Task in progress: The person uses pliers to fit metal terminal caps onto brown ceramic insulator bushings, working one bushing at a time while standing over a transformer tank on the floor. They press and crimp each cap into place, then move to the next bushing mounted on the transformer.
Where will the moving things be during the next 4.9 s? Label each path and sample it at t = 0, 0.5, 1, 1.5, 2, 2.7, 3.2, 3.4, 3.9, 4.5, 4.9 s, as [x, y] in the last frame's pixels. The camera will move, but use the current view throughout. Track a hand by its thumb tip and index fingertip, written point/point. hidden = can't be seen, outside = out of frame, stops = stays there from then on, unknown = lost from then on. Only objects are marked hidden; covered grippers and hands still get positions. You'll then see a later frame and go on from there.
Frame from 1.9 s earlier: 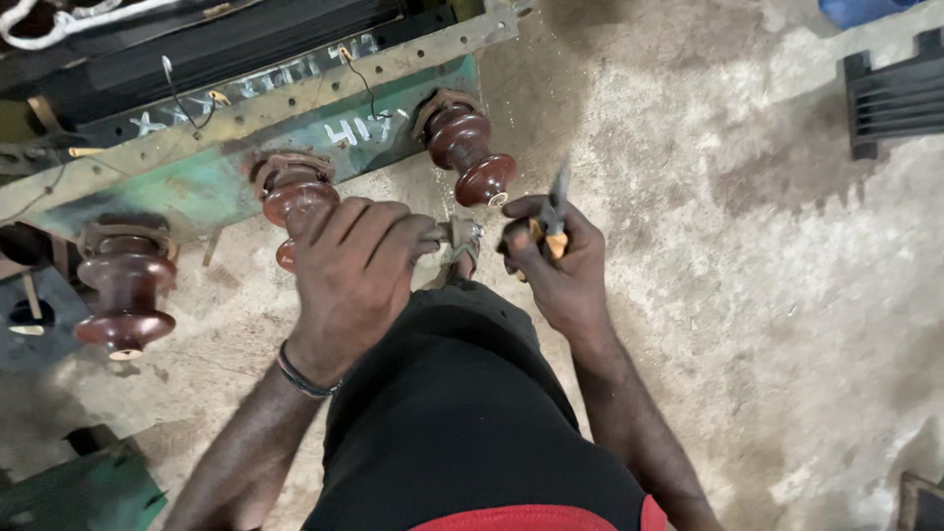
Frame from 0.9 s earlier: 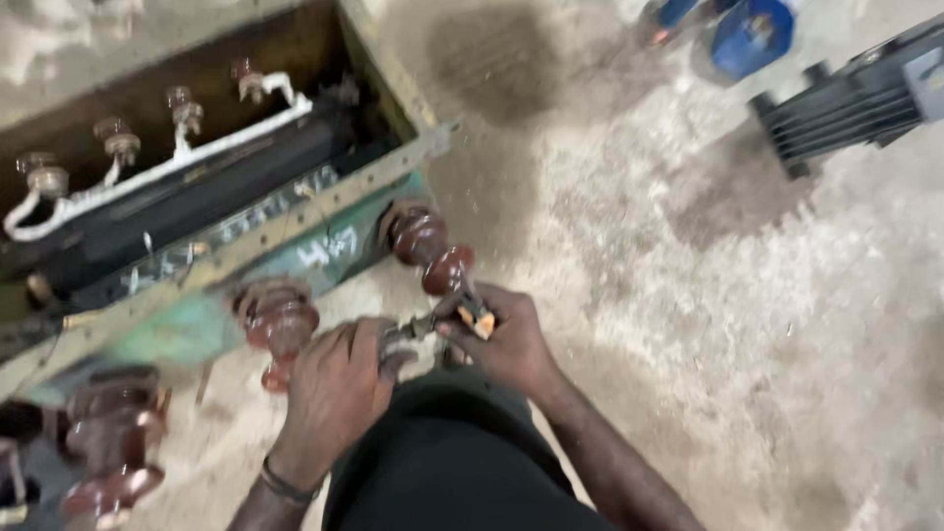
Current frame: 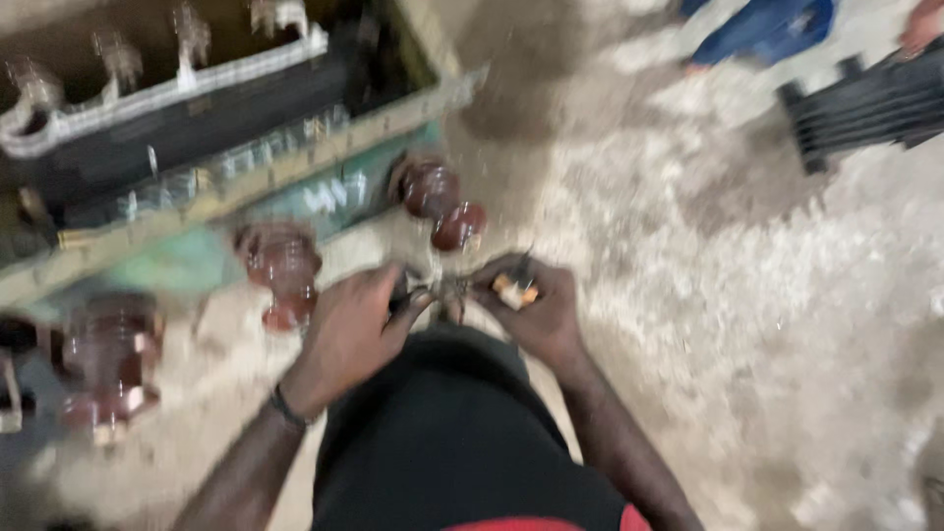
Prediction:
orange-handled needle-nose pliers: [518, 285] [530, 284] [532, 289] [542, 292] [543, 296] [554, 292] [528, 292] [532, 296] [547, 287] [536, 280] [559, 285]
metal terminal rod with cap: [440, 289] [442, 292] [446, 299] [453, 301] [457, 303] [437, 300] [463, 292] [450, 270] [427, 273] [446, 272] [463, 261]
small bolt with washers: hidden [469, 291] [472, 296] [476, 300] [480, 300] [487, 298] [477, 313] [468, 317] [477, 306] [478, 293] [492, 290]
left hand: [421, 303]/[407, 283] [411, 309]/[408, 295] [433, 314]/[422, 294] [430, 324]/[421, 294] [438, 314]/[422, 300] [443, 313]/[425, 305] [475, 318]/[466, 294] [463, 309]/[461, 298] [463, 306]/[455, 300] [466, 293]/[464, 292] [487, 290]/[482, 306]
right hand: [473, 293]/[480, 278] [475, 296]/[487, 282] [479, 305]/[503, 292] [483, 303]/[508, 292] [486, 306]/[513, 297] [499, 301]/[526, 289] [482, 312]/[505, 295] [479, 316]/[505, 299] [496, 304]/[523, 292] [490, 292]/[511, 285] [508, 295]/[534, 285]

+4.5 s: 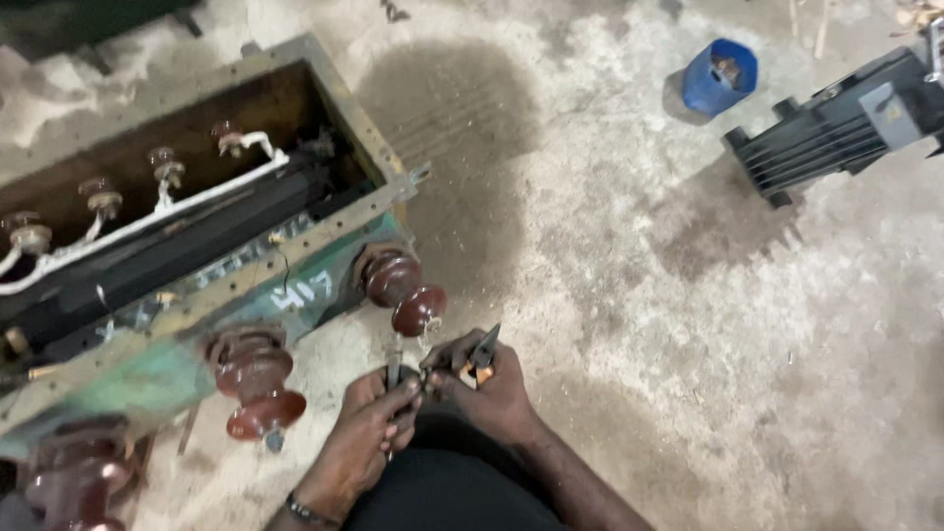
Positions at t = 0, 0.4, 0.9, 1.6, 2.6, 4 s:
orange-handled needle-nose pliers: [481, 358] [503, 360] [514, 363] [534, 374] [525, 364] [426, 432]
metal terminal rod with cap: [394, 361] [405, 350] [409, 348] [435, 363] [468, 387] [325, 383]
small bolt with washers: [426, 379] [437, 374] [451, 375] [471, 387] hidden hidden
left hand: [415, 380]/[414, 379] [432, 375]/[429, 392] [438, 378]/[434, 386] [461, 392]/[452, 404] [467, 400]/[458, 380] [356, 393]/[369, 397]
right hand: [437, 376]/[456, 367] [455, 377]/[477, 365] [465, 380]/[485, 368] [487, 392]/[509, 383] [484, 386]/[504, 372] [376, 440]/[396, 420]

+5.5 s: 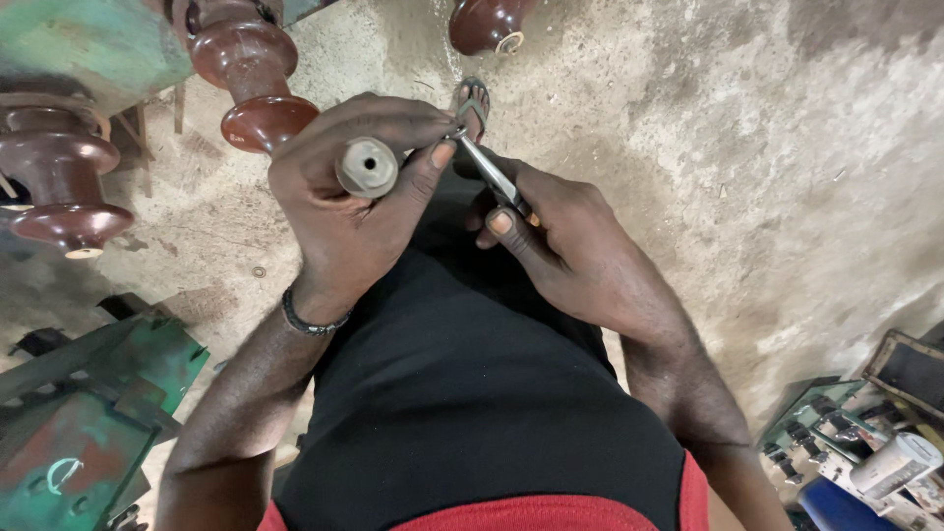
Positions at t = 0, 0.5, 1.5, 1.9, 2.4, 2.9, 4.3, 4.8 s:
orange-handled needle-nose pliers: [506, 192] [508, 197] [547, 181] [541, 146] [501, 198] [503, 198] [483, 216] [488, 228]
metal terminal rod with cap: [367, 167] [431, 232] [373, 209] [265, 103] [356, 198] [369, 218] [364, 250] [322, 235]
left hand: [449, 148]/[437, 129] [466, 190]/[452, 143] [433, 151]/[421, 136] [368, 103]/[365, 94] [410, 127]/[404, 111] [414, 144]/[402, 119] [418, 155]/[404, 138] [407, 170]/[405, 149]
right hand: [482, 221]/[474, 172] [487, 227]/[478, 154] [531, 179]/[515, 141] [537, 186]/[538, 173] [490, 235]/[477, 219] [488, 232]/[486, 221] [461, 228]/[495, 233] [470, 232]/[497, 230]

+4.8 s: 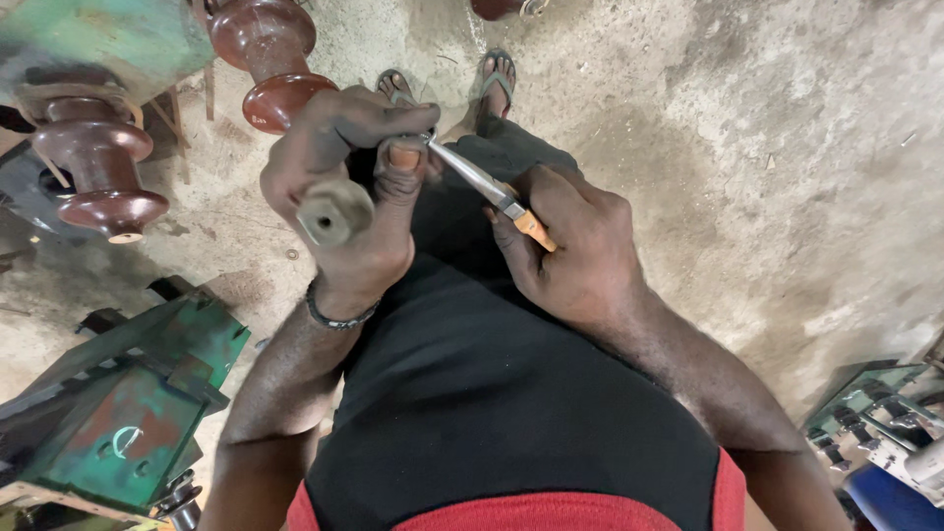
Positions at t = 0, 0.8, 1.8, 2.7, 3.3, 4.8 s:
orange-handled needle-nose pliers: [509, 204] [547, 226] [555, 186] [557, 174] [544, 175] [558, 39]
metal terminal rod with cap: [333, 214] [351, 125] [289, 6] [364, 58] [399, 83] [380, 45]
left hand: [418, 142]/[417, 121] [445, 140]/[449, 172] [415, 26]/[404, 30] [389, 64]/[455, 59] [462, 115]/[475, 109] [442, 55]/[461, 54]
right hand: [489, 208]/[518, 206] [539, 264]/[550, 270] [545, 226]/[532, 214] [539, 204]/[543, 199] [537, 205]/[562, 205] [489, 67]/[496, 30]

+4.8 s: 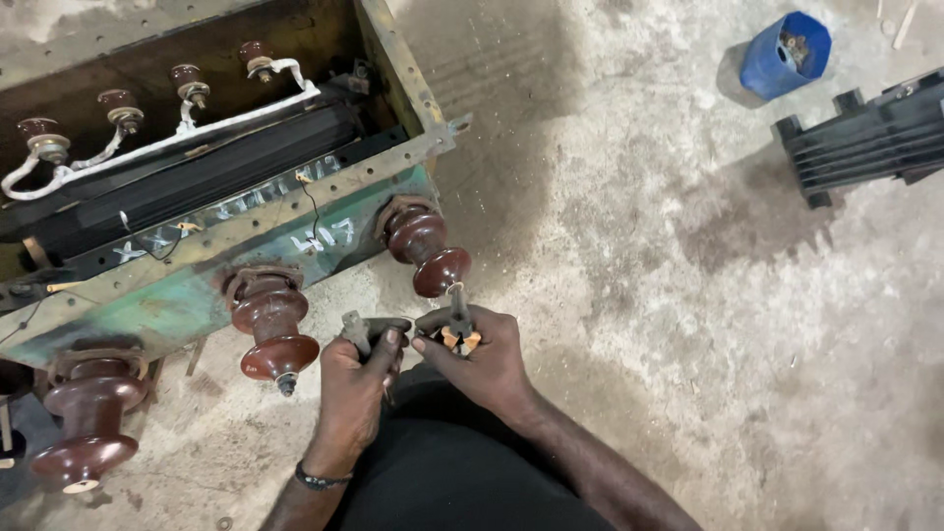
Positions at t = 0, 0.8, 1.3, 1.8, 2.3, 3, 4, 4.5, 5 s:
orange-handled needle-nose pliers: [460, 327] [449, 350] [342, 387] [236, 432] [174, 453] [118, 358] outside outside outside
metal terminal rod with cap: [356, 332] [355, 349] [264, 375] [187, 399] [123, 433] outside outside outside outside
small bolt with washers: hidden hidden hidden hidden [148, 447] [73, 378] outside outside outside
thin lead wire with looped end: [22, 324] [22, 324] [22, 324] [22, 324] [22, 324] [25, 319] [52, 379] [64, 407] [84, 433]
left hand: [394, 336]/[407, 334] [413, 363]/[412, 350] [318, 395]/[319, 382] [238, 413]/[243, 389] [162, 440]/[166, 430] outside outside outside outside
right hand: [421, 343]/[424, 324] [432, 360]/[424, 339] [328, 391]/[315, 371] [224, 432]/[200, 413] [152, 445]/[138, 433] [81, 385]/[82, 361] outside outside outside

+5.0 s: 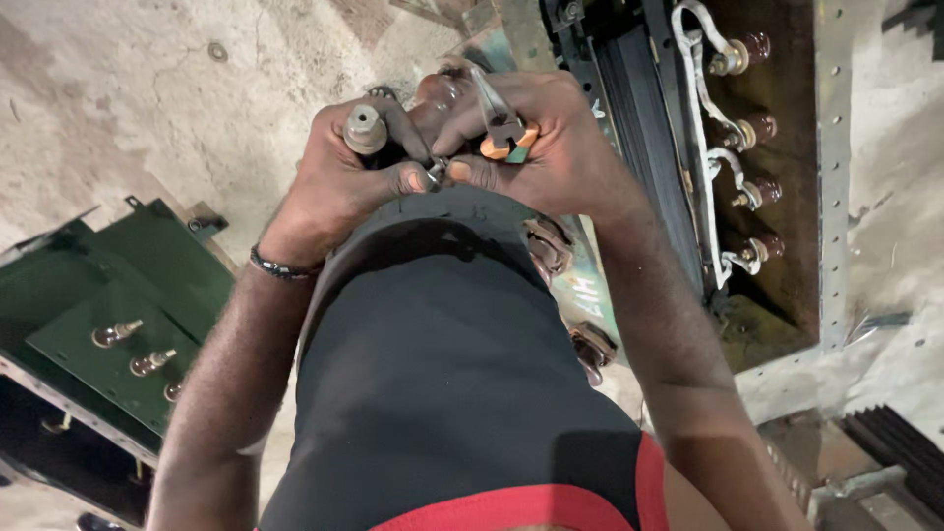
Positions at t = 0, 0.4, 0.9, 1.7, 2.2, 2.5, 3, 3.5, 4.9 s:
orange-handled needle-nose pliers: [504, 130] [502, 147] [582, 119] [503, 265] [497, 322] [481, 321] [484, 341] stops
metal terminal rod with cap: [364, 130] [363, 158] [383, 213] [378, 142] [401, 185] [427, 198] [433, 193] [433, 225] [459, 240]
small bolt with washers: [440, 171] [441, 191] [496, 139] [455, 202] [474, 251] [461, 249] [471, 268] [464, 264] [473, 260]
thin lead wire with looped end: [432, 180] [429, 192] [462, 176] [451, 195] [465, 184] [472, 181] [477, 177] stops
left hand: [433, 182]/[415, 163] [429, 206]/[416, 194] [447, 198]/[431, 187] [441, 188]/[439, 168] [438, 252]/[458, 219] [446, 256]/[470, 227] [462, 255]/[482, 229] [456, 268]/[479, 245] [436, 261]/[469, 229]
right hand: [444, 184]/[446, 146] [451, 206]/[452, 172] [498, 143]/[506, 115] [460, 216]/[485, 208] [474, 264]/[496, 265] [454, 260]/[478, 265] [463, 274]/[488, 279] [459, 274]/[482, 274] [462, 264]/[494, 267]

